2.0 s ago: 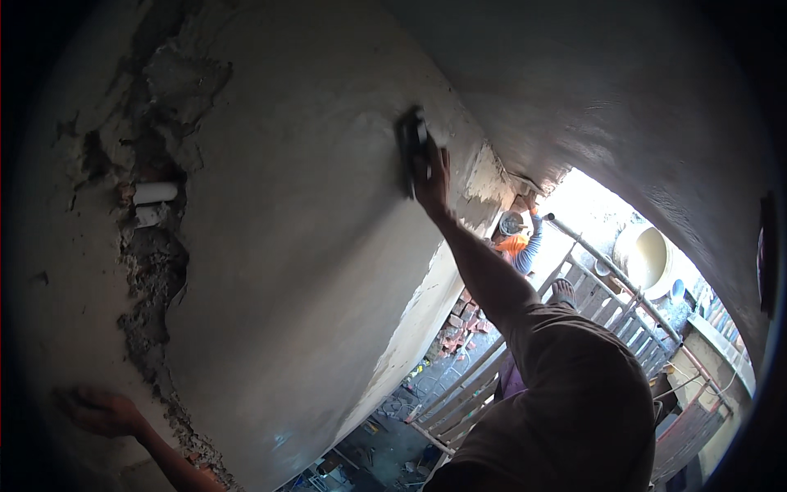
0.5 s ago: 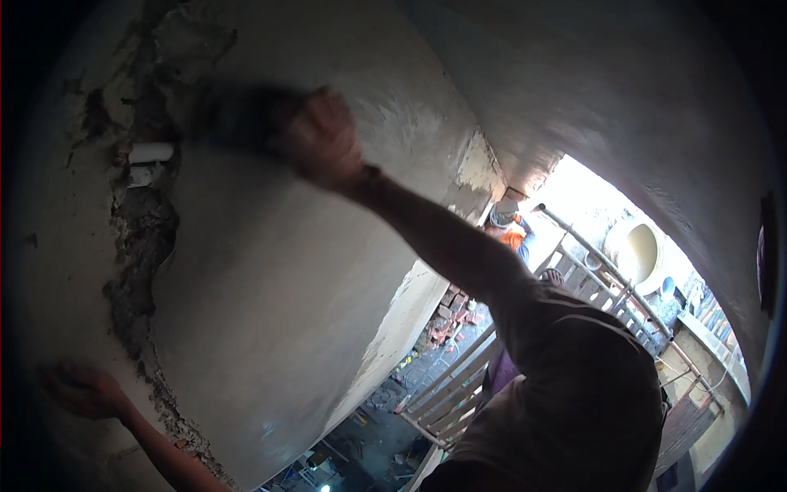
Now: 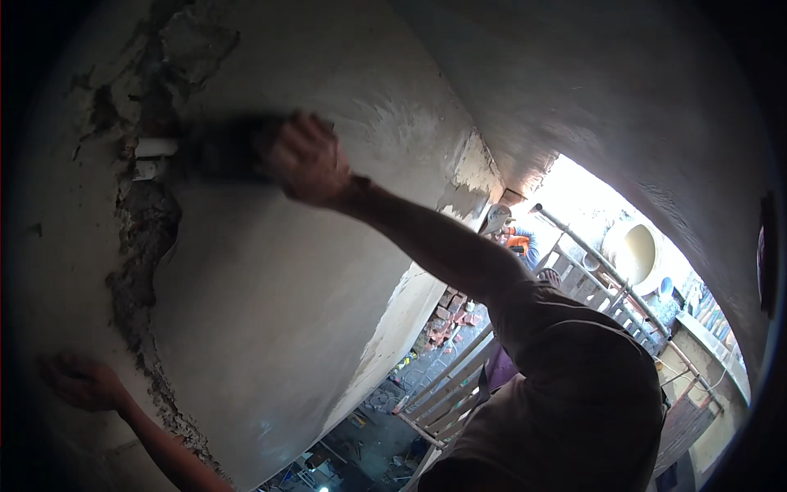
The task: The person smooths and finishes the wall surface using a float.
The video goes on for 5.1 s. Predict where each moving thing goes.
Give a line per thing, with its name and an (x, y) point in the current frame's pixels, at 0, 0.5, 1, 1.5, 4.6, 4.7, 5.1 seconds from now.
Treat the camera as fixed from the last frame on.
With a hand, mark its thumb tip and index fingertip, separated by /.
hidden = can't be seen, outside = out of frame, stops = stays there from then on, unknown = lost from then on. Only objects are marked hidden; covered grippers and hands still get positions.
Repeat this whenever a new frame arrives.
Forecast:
dark rectangular plastering float: (252, 148) (262, 188) (261, 183) (319, 153) (367, 106) (317, 56) (399, 145)
right hand: (278, 169)/(271, 147) (283, 194)/(281, 177) (283, 188)/(278, 173) (327, 162)/(332, 144) (371, 114)/(376, 95) (326, 61)/(329, 36) (402, 148)/(404, 133)

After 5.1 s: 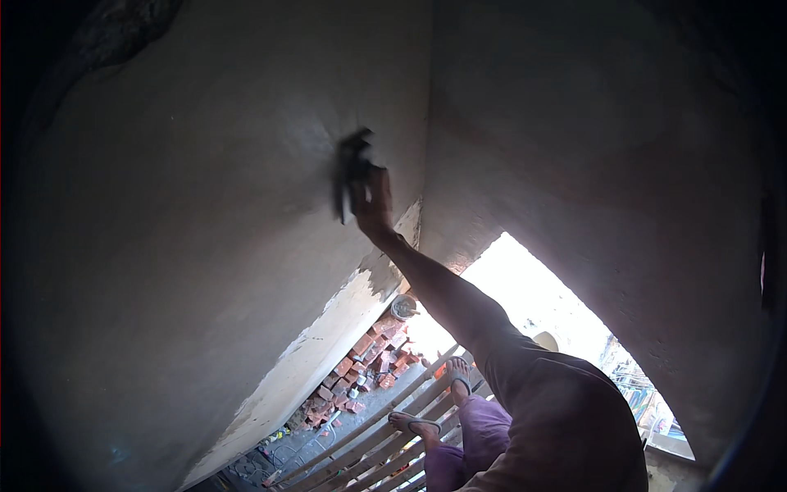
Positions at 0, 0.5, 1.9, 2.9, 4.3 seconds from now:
dark rectangular plastering float: (354, 175) (402, 151) (396, 191) (418, 50) (404, 101)
left hand: (260, 470)/(236, 430) (373, 425)/(375, 402) (282, 372)/(270, 359) (178, 313)/(140, 315) (175, 314)/(139, 319)
right hand: (355, 178)/(363, 164) (401, 150)/(409, 139) (394, 193)/(403, 180) (415, 49)/(436, 28) (402, 105)/(420, 84)

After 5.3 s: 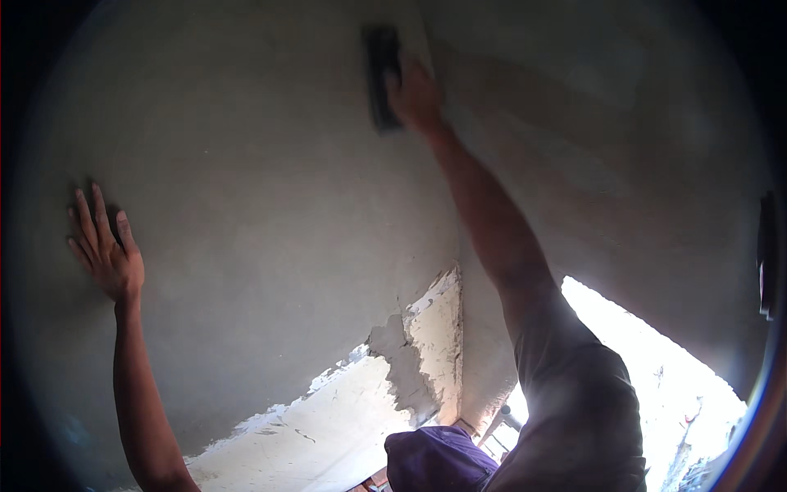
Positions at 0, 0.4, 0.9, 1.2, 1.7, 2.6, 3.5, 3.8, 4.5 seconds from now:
dark rectangular plastering float: (385, 77) (397, 46) (371, 188) (408, 36) (400, 187) (395, 61) (420, 139) (433, 201) (450, 302)
right hand: (385, 73)/(401, 50) (400, 43)/(419, 23) (380, 176)/(391, 144) (403, 32)/(420, 16) (398, 191)/(414, 162) (398, 64)/(418, 42) (424, 148)/(440, 123) (411, 66)/(428, 50) (447, 300)/(451, 281)

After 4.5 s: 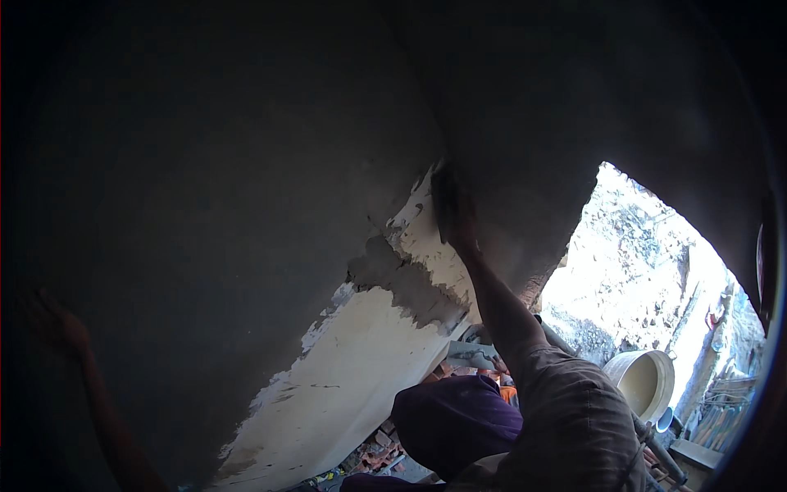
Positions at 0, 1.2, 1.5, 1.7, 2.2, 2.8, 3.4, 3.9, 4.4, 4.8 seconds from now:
dark rectangular plastering float: (446, 203) outside outside outside (408, 113) (384, 67) outside (401, 131) outside (350, 62)
right hand: (442, 201)/(441, 177) (330, 7)/outside outside outside (412, 115)/(416, 82) (388, 83)/(401, 47) outside (398, 125)/(409, 94) outside (366, 87)/(373, 42)

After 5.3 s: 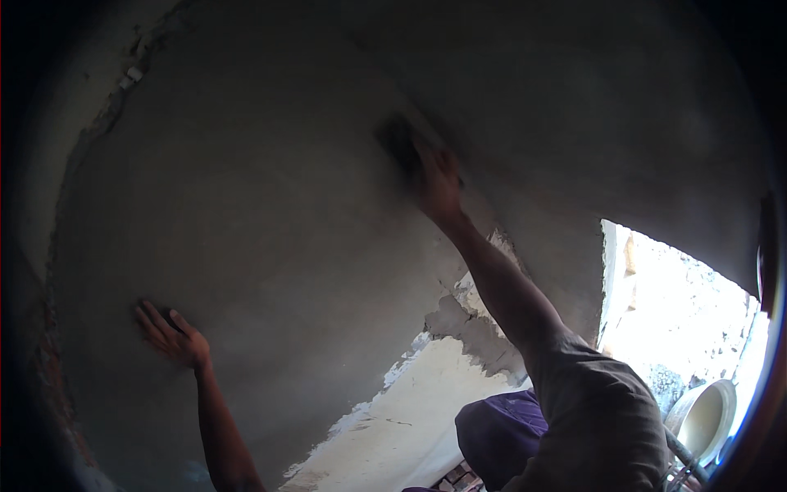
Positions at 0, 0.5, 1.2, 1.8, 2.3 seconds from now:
dark rectangular plastering float: (412, 154) (372, 85) (360, 87) (379, 100) (473, 228)
right hand: (416, 169)/(414, 135) (375, 95)/(372, 62) (375, 103)/(370, 65) (392, 117)/(386, 82) (479, 228)/(478, 205)

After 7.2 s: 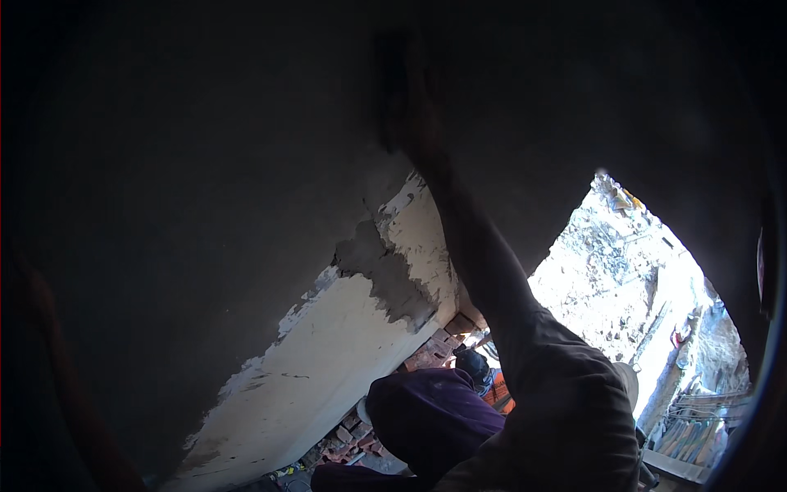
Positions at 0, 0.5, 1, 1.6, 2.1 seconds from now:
dark rectangular plastering float: (395, 89) (418, 115) (416, 162) (417, 195) (426, 165)
right hand: (400, 90)/(415, 49) (428, 118)/(443, 81) (412, 158)/(431, 130) (413, 200)/(416, 175) (420, 173)/(421, 149)

